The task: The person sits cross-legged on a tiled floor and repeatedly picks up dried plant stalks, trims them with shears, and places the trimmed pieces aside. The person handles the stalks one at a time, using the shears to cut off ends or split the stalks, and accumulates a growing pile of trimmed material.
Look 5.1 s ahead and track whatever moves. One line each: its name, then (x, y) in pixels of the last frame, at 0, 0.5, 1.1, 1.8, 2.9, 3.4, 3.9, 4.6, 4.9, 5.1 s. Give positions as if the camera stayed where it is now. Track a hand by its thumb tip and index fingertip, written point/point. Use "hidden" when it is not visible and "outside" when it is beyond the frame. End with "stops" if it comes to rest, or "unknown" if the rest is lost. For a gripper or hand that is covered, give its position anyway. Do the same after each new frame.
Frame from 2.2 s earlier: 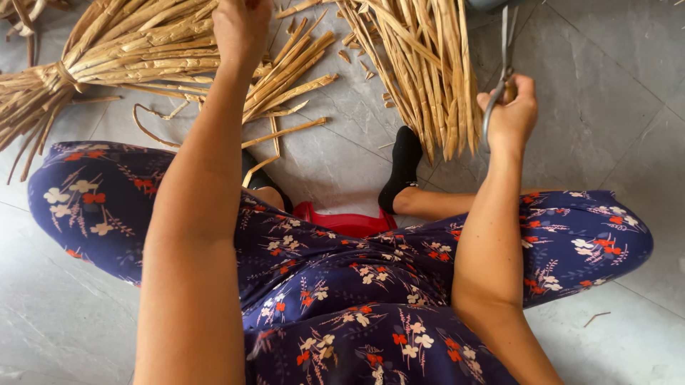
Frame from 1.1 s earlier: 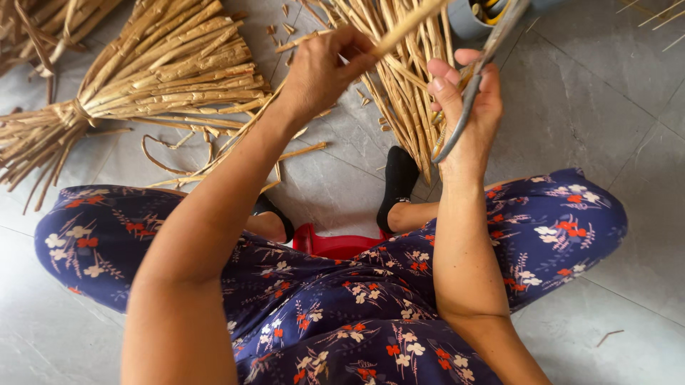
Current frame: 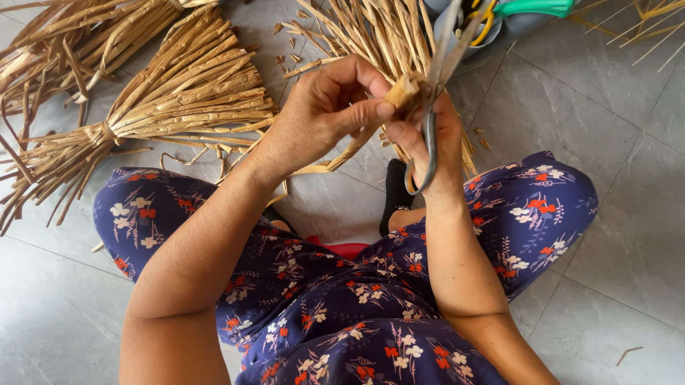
metal shears: (433, 91) (401, 121) (396, 121) (389, 120) (461, 106) (603, 151) (513, 160) (567, 154) (540, 131) (508, 112)
thick dried stalk: (359, 141) (364, 137) (369, 149) (365, 157) (382, 147) (496, 85) (468, 104) hidden hidden hidden
dried stalk: hidden hidden hidden hidden hidden hidden hidden (278, 150) (280, 134) (324, 122)
left hand: (385, 108)/(384, 101) (369, 83)/(367, 82) (371, 84)/(364, 85) (369, 92)/(362, 92) (386, 133)/(381, 106) unknown
right hand: (392, 130)/(402, 91) (360, 148)/(395, 96) (357, 146)/(391, 102) (357, 147)/(382, 110) (413, 124)/(432, 96) (593, 121)/(619, 107) (499, 142)/(516, 145) (552, 133)/(583, 133) (507, 119)/(536, 109) (461, 117)/(491, 99)

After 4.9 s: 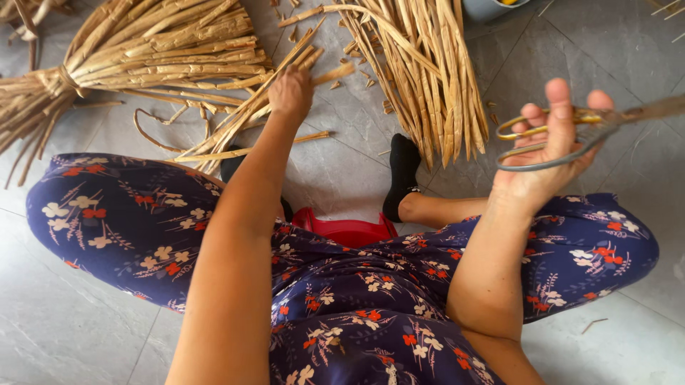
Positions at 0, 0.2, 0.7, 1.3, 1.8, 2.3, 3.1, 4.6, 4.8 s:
metal shears: (601, 123) (576, 99) (563, 116) (496, 110) (449, 116) (442, 115) (434, 110) (523, 98) (526, 81)
dried stalk: (280, 96) (340, 89) (459, 120) (417, 164) (420, 180) (420, 188) (402, 183) hidden hidden
left hand: (316, 74)/(311, 73) (397, 60)/(395, 47) (451, 137)/(457, 110) (453, 98)/(454, 90) (433, 75)/(425, 76) (435, 74)/(427, 86) (421, 82)/(411, 92) (334, 89)/(342, 83) (297, 87)/(304, 78)
right hand: (564, 104)/(599, 96) (517, 100)/(557, 80) (484, 122)/(539, 96) (440, 149)/(491, 86) (398, 158)/(455, 89) (398, 152)/(441, 99) (395, 150)/(423, 102) (496, 111)/(526, 91) (490, 96)/(521, 74)

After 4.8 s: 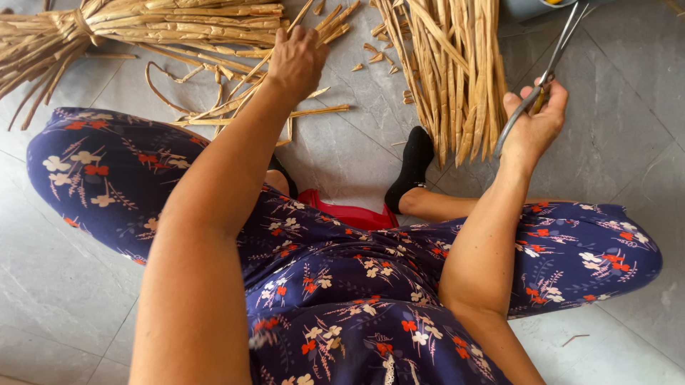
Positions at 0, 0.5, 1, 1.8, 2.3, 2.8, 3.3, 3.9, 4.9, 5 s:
metal shears: (544, 81) (470, 74) (476, 61) (518, 46) (519, 53) (536, 80) (540, 91) (452, 86) (449, 89) (447, 90)
dried stalk: hidden (282, 67) (333, 54) (367, 88) (384, 92) (400, 124) (424, 137) (435, 100) (425, 102) (424, 100)
left hand: (317, 58)/(325, 50) (302, 54)/(302, 41) (358, 42)/(348, 35) (366, 85)/(360, 76) (404, 57)/(405, 43) (458, 72)/(452, 54) (457, 79)/(459, 69) (439, 48)/(441, 28) (434, 36)/(431, 29) (433, 35)/(429, 26)
right hand: (506, 93)/(540, 73) (440, 92)/(465, 66) (442, 72)/(468, 46) (460, 59)/(491, 28) (450, 63)/(488, 40) (457, 81)/(509, 52) (461, 93)/(511, 65) (402, 111)/(462, 62) (396, 115)/(457, 63) (395, 116)/(455, 62)

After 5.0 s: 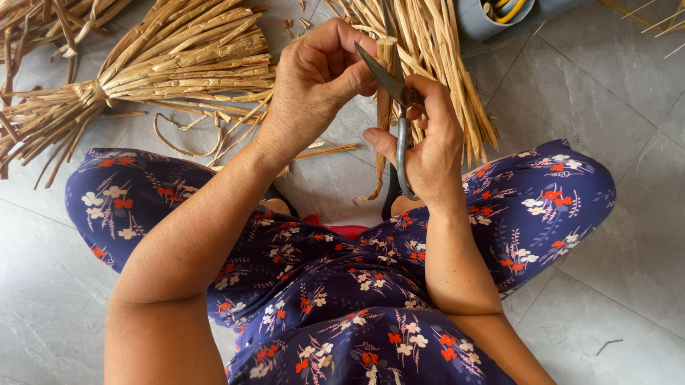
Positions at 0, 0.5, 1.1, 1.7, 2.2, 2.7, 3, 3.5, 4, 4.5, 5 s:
metal shears: (402, 107) (398, 103) (382, 102) (475, 72) (491, 102) (443, 72) (443, 59) (435, 73) (429, 77) (392, 87) (391, 93)
dried stalk: (383, 118) (382, 117) (366, 117) (429, 74) (470, 67) (457, 24) hidden hidden hidden hidden hidden
thin dried stalk: hidden hidden hidden hidden hidden (311, 70) (352, 112) (370, 73) (373, 72) (371, 102) (375, 112)
left hand: (377, 65)/(373, 58) (371, 58)/(367, 59) (354, 54)/(350, 57) (433, 170)/(441, 162) (340, 79)/(341, 69) (324, 85)/(319, 65) (375, 61)/(377, 54) (388, 140)/(392, 135) (354, 59)/(356, 38) (366, 64)/(367, 59) (372, 74)/(375, 76)
right hand: (362, 134)/(405, 84) (362, 132)/(393, 93) (355, 130)/(377, 102) (441, 101)/(449, 81) (475, 116)/(495, 98) (426, 88)/(445, 64) (417, 68)/(435, 49) (399, 98)/(412, 72) (386, 105)/(403, 78) (361, 119)/(393, 75) (357, 119)/(390, 80)

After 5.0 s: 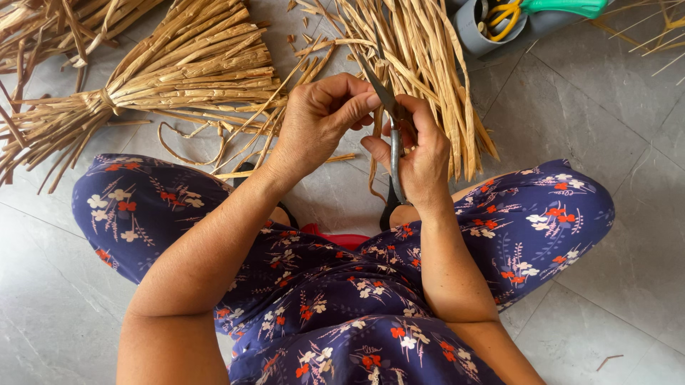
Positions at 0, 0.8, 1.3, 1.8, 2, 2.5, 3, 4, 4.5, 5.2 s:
metal shears: (393, 115) (383, 118) (455, 98) (482, 110) (490, 103) (478, 81) (433, 81) (419, 113) (404, 118) (396, 120)
thin dried stalk: (377, 134) (360, 132) (429, 121) (460, 82) (462, 71) (451, 46) hidden hidden hidden hidden
long dried stalk: hidden hidden hidden hidden hidden (292, 95) (372, 110) (368, 150) (379, 164) (379, 165)
left hand: (374, 99)/(378, 99) (362, 90)/(363, 92) (413, 188)/(416, 180) (328, 116)/(329, 106) (305, 104)/(309, 90) (315, 89)/(309, 77) (370, 121)/(363, 117) (393, 88)/(392, 81) (391, 87)/(386, 90) (379, 89)/(375, 93)
right hand: (359, 141)/(391, 103) (356, 140)/(373, 112) (420, 123)/(432, 105) (467, 124)/(480, 111) (473, 117)/(486, 103) (449, 97)/(470, 81) (401, 98)/(413, 82) (385, 135)/(405, 96) (371, 137)/(396, 98) (366, 141)/(383, 112)

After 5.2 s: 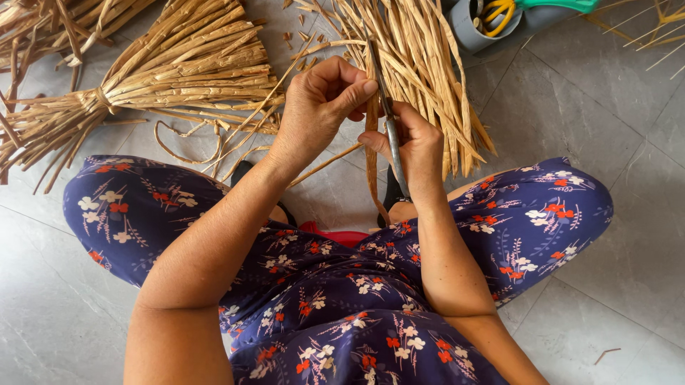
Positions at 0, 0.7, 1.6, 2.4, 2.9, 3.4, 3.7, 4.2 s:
metal shears: (387, 115) (396, 92) (503, 100) (453, 83) (436, 87) (399, 110) (386, 105) (380, 107)
long dried stalk: (371, 160) (416, 135) (449, 94) hidden hidden hidden hidden hidden
curved dried stalk: hidden hidden (298, 133) (390, 122) (366, 138) (356, 137) (353, 146) (348, 151)
left hand: (370, 84)/(366, 88) (399, 150)/(390, 131) (317, 134)/(307, 121) (385, 132)/(381, 117) (399, 104)/(393, 102) (378, 77)/(372, 82) (372, 80)/(366, 85) (367, 83)/(360, 92)
right hand: (358, 136)/(375, 108) (387, 129)/(377, 116) (475, 113)/(497, 96) (415, 95)/(415, 86) (388, 119)/(398, 96) (364, 126)/(389, 90) (352, 131)/(380, 91) (348, 133)/(372, 103)

